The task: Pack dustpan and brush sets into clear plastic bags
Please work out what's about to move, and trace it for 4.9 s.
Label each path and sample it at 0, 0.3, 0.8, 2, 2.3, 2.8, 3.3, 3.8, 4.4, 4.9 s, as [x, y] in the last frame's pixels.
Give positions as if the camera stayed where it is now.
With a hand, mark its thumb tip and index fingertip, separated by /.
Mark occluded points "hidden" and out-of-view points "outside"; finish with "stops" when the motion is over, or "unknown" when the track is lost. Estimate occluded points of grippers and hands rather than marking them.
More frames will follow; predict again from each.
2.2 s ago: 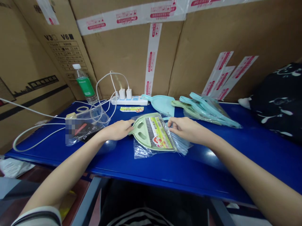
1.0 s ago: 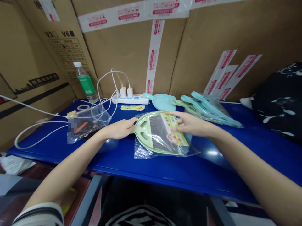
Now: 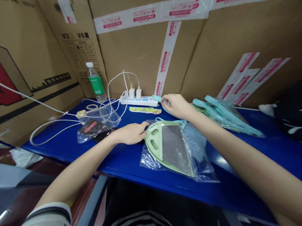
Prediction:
green dustpan: [166, 146] [163, 131] [168, 128] [175, 122] [174, 128] [174, 120] [173, 107] [179, 106] [178, 105] [180, 105]
green brush with grey bristles: [165, 144] [164, 130] [171, 128] [177, 122] [177, 126] [180, 133] [200, 129] [211, 139] stops
clear plastic bag: [178, 160] [166, 140] [165, 137] [104, 112] [100, 113] stops
left hand: [146, 132]/[149, 130] [142, 123]/[145, 118] [147, 119]/[149, 109] [118, 120]/[114, 114] [149, 130]/[146, 125] [156, 134]/[155, 127] [154, 109]/[155, 102] [163, 101]/[167, 99] [158, 98]/[162, 95] [162, 126]/[171, 121]
right hand: [162, 105]/[159, 107] [178, 122]/[175, 118] [175, 123]/[169, 118] [183, 116]/[175, 110] [181, 121]/[172, 115] [163, 146]/[176, 149] [187, 129]/[195, 135] [183, 133]/[186, 136] [183, 134]/[185, 136] [215, 113]/[211, 115]

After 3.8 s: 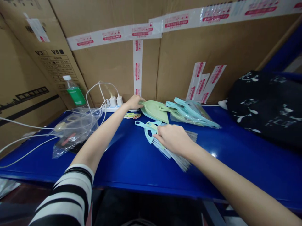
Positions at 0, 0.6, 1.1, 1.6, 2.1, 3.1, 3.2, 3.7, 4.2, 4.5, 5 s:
green brush with grey bristles: [168, 137] [166, 136] [168, 137] [175, 137] [174, 145] stops
light blue brush: [156, 138] [156, 138] [156, 138] [161, 142] [158, 138] stops
light blue dustpan: hidden hidden [193, 110] [193, 110] [177, 117] [141, 134] [142, 134] [143, 133] [144, 136] [145, 137] [145, 139]
yellow label card: hidden hidden hidden hidden hidden [148, 130] [148, 132] [150, 132] [151, 135] [151, 137] [156, 137]
clear plastic bag: hidden hidden hidden hidden hidden [145, 146] [146, 146] [148, 143] [148, 146] [149, 148] [151, 149]
left hand: [141, 107]/[145, 105] [135, 104]/[140, 102] [140, 130]/[148, 125] [140, 131]/[152, 128] [137, 132]/[149, 127] [128, 133]/[133, 120] [128, 134]/[133, 122] [125, 134]/[131, 120] [126, 134]/[136, 121] [126, 135]/[137, 121] [128, 133]/[138, 121]
right hand: [155, 134]/[160, 137] [155, 135]/[158, 137] [179, 114]/[178, 115] [189, 106]/[191, 110] unknown

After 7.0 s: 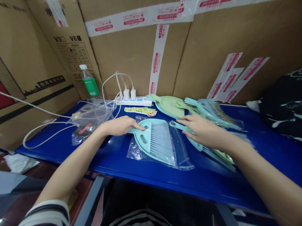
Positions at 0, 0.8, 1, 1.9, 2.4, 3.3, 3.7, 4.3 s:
green brush with grey bristles: [222, 154] [217, 150] stops
light blue dustpan: [154, 140] [157, 128] [158, 127] [166, 116] [162, 123] [162, 124] [162, 124] [165, 123]
light blue brush: [152, 139] [155, 127] [156, 126] [164, 115] [160, 122] stops
clear plastic bag: [161, 148] [157, 137] [158, 137] [104, 93] [105, 111] hidden hidden [91, 120]
left hand: [130, 126]/[145, 131] [129, 118]/[147, 120] [130, 118]/[148, 119] [91, 90]/[98, 96] [102, 118]/[98, 118] unknown
right hand: [181, 129]/[174, 126] [170, 121]/[176, 130] [169, 125]/[165, 127] [176, 115]/[167, 111] [171, 119]/[161, 115] [169, 121]/[163, 114] [168, 122]/[163, 114] [172, 121]/[165, 115]

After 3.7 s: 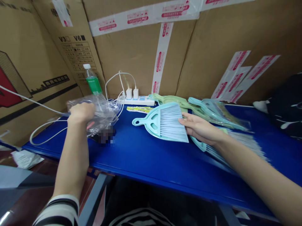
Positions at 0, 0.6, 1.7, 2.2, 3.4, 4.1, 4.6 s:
light blue dustpan: [165, 123] [168, 122] [172, 108] [175, 104] [174, 104] [173, 101] [173, 101]
light blue brush: [163, 122] [166, 122] [194, 123] [247, 111] [230, 132] [226, 134] [226, 134]
light blue dustpan: hidden hidden hidden hidden [222, 108] [218, 107] [212, 105]
clear plastic bag: hidden hidden hidden hidden [233, 113] [227, 111] [220, 112]
right hand: [171, 121]/[166, 113] [175, 120]/[168, 114] [176, 125]/[181, 129] [222, 116]/[222, 127] [209, 142]/[211, 145] [213, 110]/[216, 115] [212, 106]/[213, 108]

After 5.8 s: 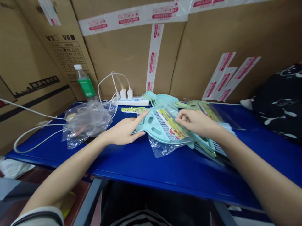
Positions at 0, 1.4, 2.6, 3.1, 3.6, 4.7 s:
light blue dustpan: [165, 127] [159, 155] [163, 127] stops
light blue brush: [162, 126] [158, 152] [161, 126] stops
yellow label card: [173, 124] [135, 111] stops
clear plastic bag: [168, 137] [168, 166] [165, 137] [84, 116] [88, 116] [87, 113]
left hand: [145, 132]/[149, 110] [138, 148]/[149, 145] [143, 134]/[157, 130] [80, 117]/[88, 103] [96, 129]/[101, 115] [91, 126]/[105, 118]
right hand: [175, 118]/[178, 122] [143, 107]/[139, 103] [176, 125]/[167, 114] [176, 123]/[169, 112] stops

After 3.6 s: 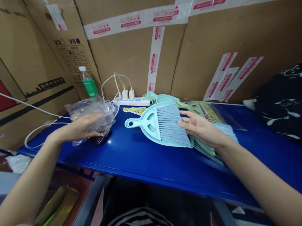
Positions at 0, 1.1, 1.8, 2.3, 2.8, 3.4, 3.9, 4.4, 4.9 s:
light blue dustpan: [163, 125] [164, 125] [164, 125] [163, 126] [163, 125] [165, 111] [168, 101] [175, 104] [178, 105]
light blue brush: [160, 124] [161, 124] [161, 123] [160, 124] [162, 124] [173, 125] [220, 129] [223, 135] [236, 142]
clear plastic bag: [92, 115] [91, 112] [89, 111] [87, 108] stops
left hand: [99, 127]/[103, 114] [94, 125]/[107, 117] [92, 121]/[106, 117] [94, 118]/[103, 111] [142, 130]/[144, 122] [145, 124]/[148, 117] [152, 96]/[153, 93] [160, 98]/[165, 97] [180, 131]/[184, 123]
right hand: [173, 123]/[169, 112] [173, 123]/[169, 112] [173, 123]/[170, 113] [173, 122]/[170, 114] [175, 119]/[171, 113] [164, 133]/[171, 136] [215, 132]/[215, 138] [207, 142]/[212, 142] [219, 126]/[219, 128]

